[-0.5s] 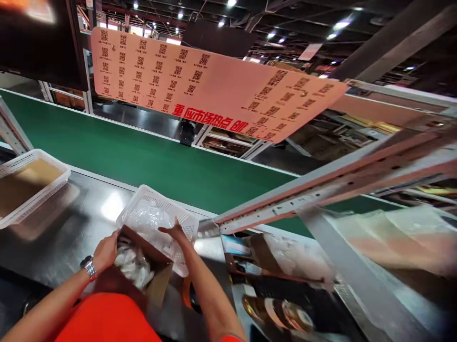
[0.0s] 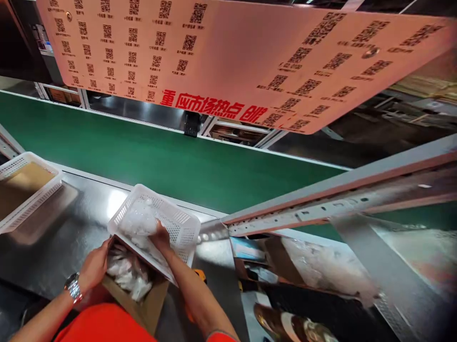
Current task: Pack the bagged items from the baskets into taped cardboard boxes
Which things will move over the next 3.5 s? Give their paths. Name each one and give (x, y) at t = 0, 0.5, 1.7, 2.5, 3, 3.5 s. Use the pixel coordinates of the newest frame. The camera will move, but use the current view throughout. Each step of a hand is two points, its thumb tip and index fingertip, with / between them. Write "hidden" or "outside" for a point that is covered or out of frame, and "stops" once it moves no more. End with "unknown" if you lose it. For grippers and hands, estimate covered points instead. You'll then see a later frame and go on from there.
small cardboard box: (134, 283) (132, 280) (127, 273) (132, 283) (132, 279) hidden
bag of white items: (139, 220) (165, 243) (123, 273) (129, 274) (129, 274) hidden
bag of white items: hidden hidden (140, 230) (145, 223) (154, 233) (116, 285)
right hand: (150, 231)/(152, 219) (170, 229)/(175, 221) (133, 275)/(132, 253) (147, 247)/(156, 227) (166, 248)/(167, 240) (119, 300)/(127, 269)

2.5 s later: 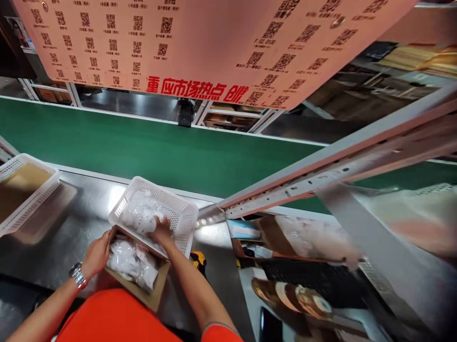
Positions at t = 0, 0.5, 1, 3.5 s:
bag of white items: (145, 214) (154, 222) (119, 269) (125, 264)
right hand: (148, 235)/(155, 216) (166, 234)/(166, 227) (123, 282)/(129, 254) (132, 267)/(125, 249)

